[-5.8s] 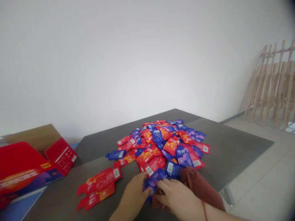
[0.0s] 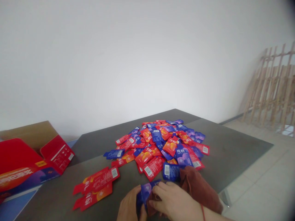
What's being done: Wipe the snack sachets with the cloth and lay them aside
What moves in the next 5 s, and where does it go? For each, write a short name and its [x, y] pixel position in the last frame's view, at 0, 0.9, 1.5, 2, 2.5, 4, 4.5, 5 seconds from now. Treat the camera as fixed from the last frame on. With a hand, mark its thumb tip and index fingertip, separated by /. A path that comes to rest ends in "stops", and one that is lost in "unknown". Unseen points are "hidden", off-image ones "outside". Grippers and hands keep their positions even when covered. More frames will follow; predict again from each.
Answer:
brown cloth: [197, 189] [198, 189] [202, 189] [204, 192] [204, 196] [208, 189] [205, 195] [212, 197]
blue snack sachet: [147, 192] [147, 194] [146, 195] [147, 196] [146, 199] [151, 193] [145, 189] [152, 194]
left hand: [137, 205]/[139, 189] [131, 214]/[141, 189] [135, 209]/[140, 185] [135, 208]/[139, 185] [135, 208]/[140, 185] [140, 186]/[143, 185] unknown
right hand: [153, 213]/[151, 206] [155, 210]/[154, 204] [158, 197]/[154, 192] [158, 197]/[152, 189] [152, 193]/[149, 190] [161, 187]/[153, 183] [151, 205]/[150, 199] [164, 204]/[163, 198]

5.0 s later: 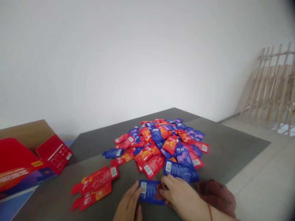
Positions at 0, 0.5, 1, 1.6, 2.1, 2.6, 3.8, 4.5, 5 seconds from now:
brown cloth: [212, 195] [208, 194] [204, 194] [207, 195] [209, 195] [208, 195] [212, 197] [199, 201] [200, 203]
blue snack sachet: [153, 192] [146, 192] [153, 182] [150, 186] [150, 190] [148, 190] [148, 190] [148, 187] [150, 189]
left hand: [136, 202]/[141, 187] [138, 204]/[141, 190] [138, 211]/[143, 191] [143, 207]/[143, 190] [141, 202]/[141, 188] [140, 202]/[138, 184] [139, 204]/[139, 186] [141, 204]/[142, 189] [139, 203]/[141, 187]
right hand: [164, 202]/[163, 196] [153, 214]/[151, 208] [148, 214]/[148, 208] [153, 213]/[152, 204] [159, 190]/[155, 184] [153, 198]/[151, 194] [156, 198]/[152, 191] [154, 203]/[153, 197] [162, 192]/[158, 188]

